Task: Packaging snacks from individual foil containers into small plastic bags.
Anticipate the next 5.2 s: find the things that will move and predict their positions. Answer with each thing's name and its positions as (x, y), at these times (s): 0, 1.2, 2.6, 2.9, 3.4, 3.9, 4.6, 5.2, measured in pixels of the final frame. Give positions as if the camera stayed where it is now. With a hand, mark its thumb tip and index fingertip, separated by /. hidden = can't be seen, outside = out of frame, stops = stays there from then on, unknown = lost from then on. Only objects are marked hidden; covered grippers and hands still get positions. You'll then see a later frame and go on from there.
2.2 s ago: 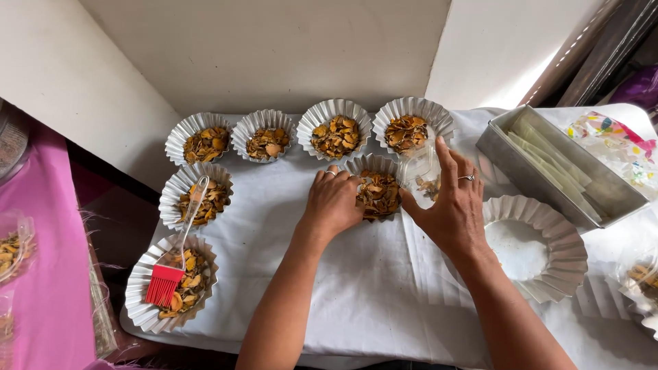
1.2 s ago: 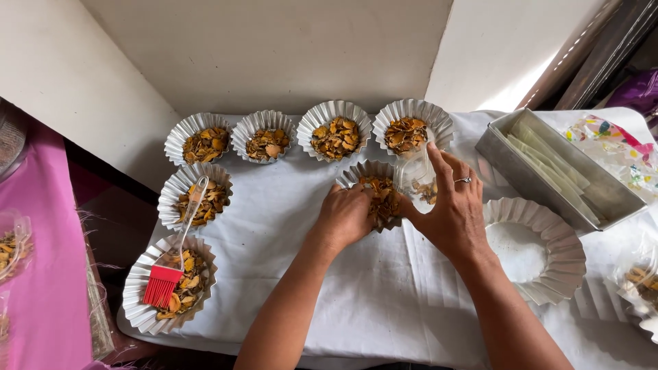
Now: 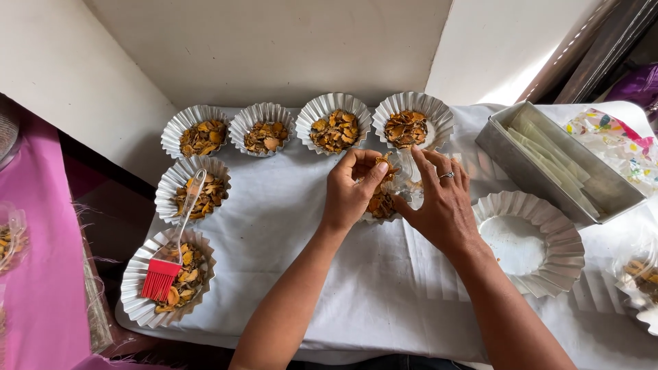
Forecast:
small clear plastic bag: (405, 181) (418, 168) (417, 169) (408, 177) (415, 168) (436, 162) (418, 170) (408, 171)
bunch of golden-brown snack chips: (374, 169) (386, 193) (378, 160) (385, 160) (412, 165) (437, 160) (384, 197) (372, 156)
left hand: (385, 164)/(380, 157) (392, 173)/(402, 155) (385, 167)/(378, 160) (393, 166)/(384, 157) (384, 161)/(388, 151) (375, 194)/(373, 184) (380, 209)/(379, 196) (381, 158)/(373, 152)
right hand: (396, 200)/(413, 147) (402, 187)/(439, 135) (414, 193)/(433, 139) (398, 198)/(416, 144) (403, 191)/(436, 139) (417, 181)/(457, 133) (412, 191)/(433, 141) (401, 193)/(422, 143)

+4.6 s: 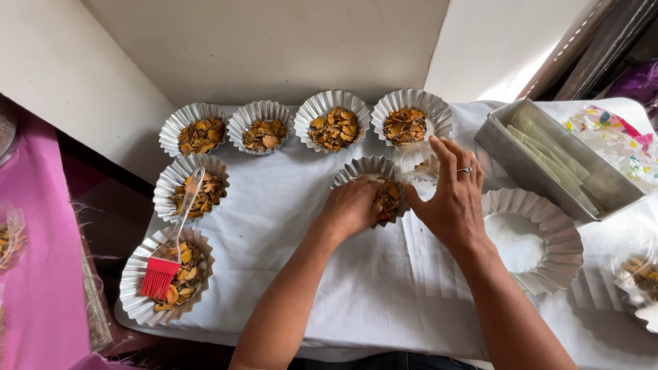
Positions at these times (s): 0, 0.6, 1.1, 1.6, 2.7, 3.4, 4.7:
small clear plastic bag: (416, 168) (406, 169) (399, 176) (398, 175) (429, 164) (422, 161) (399, 177)
bunch of golden-brown snack chips: (382, 195) (370, 154) (370, 156) (382, 169) (426, 165) (423, 161) (392, 173)
left hand: (378, 208)/(377, 194) (379, 156)/(371, 150) (381, 157)/(372, 148) (385, 159)/(379, 145) (378, 214)/(385, 186) (374, 187)/(377, 181) (373, 165)/(379, 141)
right hand: (411, 189)/(432, 139) (400, 191)/(420, 140) (391, 194)/(410, 142) (391, 192)/(410, 141) (411, 182)/(464, 124) (415, 186)/(442, 131) (392, 198)/(409, 144)

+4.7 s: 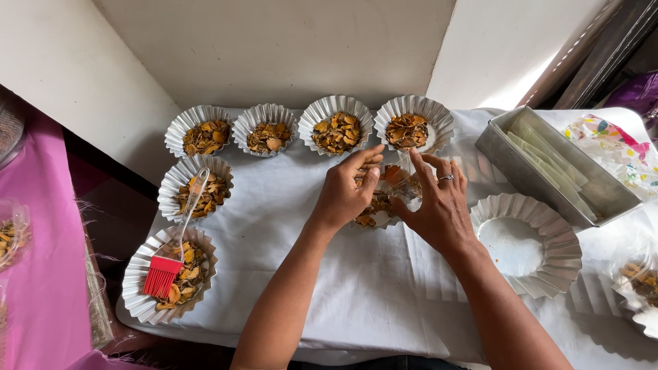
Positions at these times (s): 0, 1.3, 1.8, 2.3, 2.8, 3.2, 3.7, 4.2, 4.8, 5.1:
small clear plastic bag: (402, 181) (442, 163) (442, 165) (437, 165) (432, 166) (429, 166) (427, 167) (416, 175) (419, 174) (430, 166)
fluted foil container: (372, 194) (373, 194) (378, 185) stops
bunch of golden-brown snack chips: (395, 177) (439, 167) (440, 168) (436, 170) (431, 170) (429, 170) (429, 171) (415, 176) (419, 175) (427, 160)
left hand: (378, 168)/(384, 145) (403, 232)/(388, 220) (400, 193)/(402, 194) (379, 206)/(391, 178) (388, 196)/(391, 173) (387, 191)/(391, 173) (380, 176)/(382, 175) (384, 168)/(387, 167) (406, 162)/(420, 144) (401, 167)/(405, 146)
right hand: (395, 201)/(413, 149) (421, 184)/(466, 137) (421, 185)/(466, 135) (421, 186)/(461, 135) (420, 190)/(455, 138) (421, 191)/(451, 139) (421, 193)/(443, 140) (413, 199)/(422, 146) (412, 193)/(430, 142) (416, 187)/(456, 134)

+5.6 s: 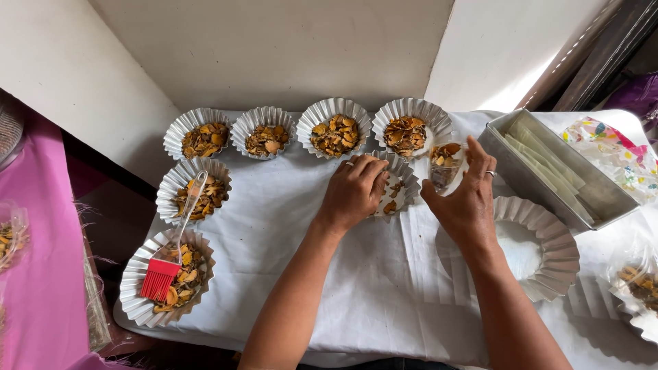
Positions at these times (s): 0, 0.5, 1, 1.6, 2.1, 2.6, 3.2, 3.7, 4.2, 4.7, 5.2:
small clear plastic bag: (445, 166) (441, 167) (446, 164) (434, 172) (434, 172) (432, 173) stops
bunch of golden-brown snack chips: (444, 165) (440, 168) (445, 164) (434, 174) (433, 174) (432, 174) (428, 174) stops
left hand: (387, 171)/(387, 164) (372, 173)/(377, 164) (369, 179)/(375, 169) (375, 206)/(380, 213) (379, 204)/(386, 207) (370, 198)/(376, 203) (375, 191)/(379, 186) (389, 190)/(391, 192) (374, 193)/(378, 183) (382, 195)/(378, 186) (383, 191)/(384, 189)
right hand: (426, 189)/(469, 139) (426, 188)/(467, 142) (428, 189)/(466, 148) (423, 196)/(456, 152) (423, 197)/(455, 151) (424, 199)/(453, 152) (421, 198)/(451, 154) (421, 198)/(452, 152) (422, 200)/(451, 153) (420, 200)/(449, 153) (418, 201)/(446, 156)

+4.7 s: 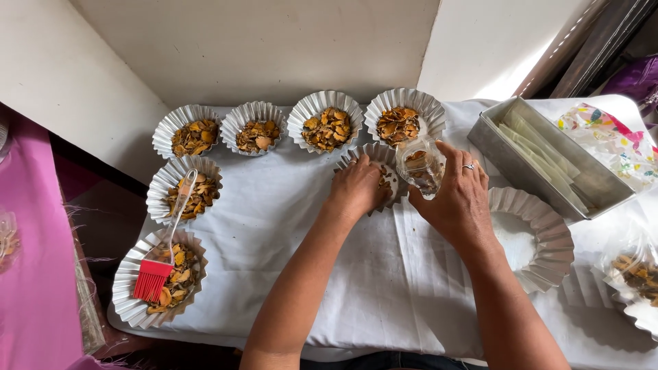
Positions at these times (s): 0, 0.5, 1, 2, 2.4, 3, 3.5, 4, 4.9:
left hand: (375, 189)/(371, 179) (376, 185)/(378, 183) (379, 151)/(381, 151) (365, 179)/(371, 176) (377, 183)/(384, 186) (369, 183)/(372, 182) (362, 181)/(377, 173) (376, 189)/(372, 178) (376, 161)/(374, 168)

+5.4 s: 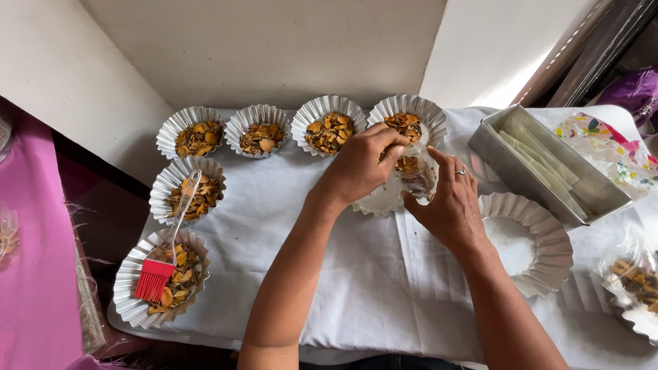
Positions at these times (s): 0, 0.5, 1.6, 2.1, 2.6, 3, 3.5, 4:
left hand: (401, 145)/(405, 147) (370, 164)/(379, 158) (377, 177)/(384, 179) (410, 143)/(415, 143) (371, 159)/(376, 158) (368, 191)/(368, 185) (372, 185)/(375, 187) (377, 144)/(380, 145)
right hand: (409, 199)/(430, 150) (412, 191)/(443, 145) (414, 194)/(440, 147) stops

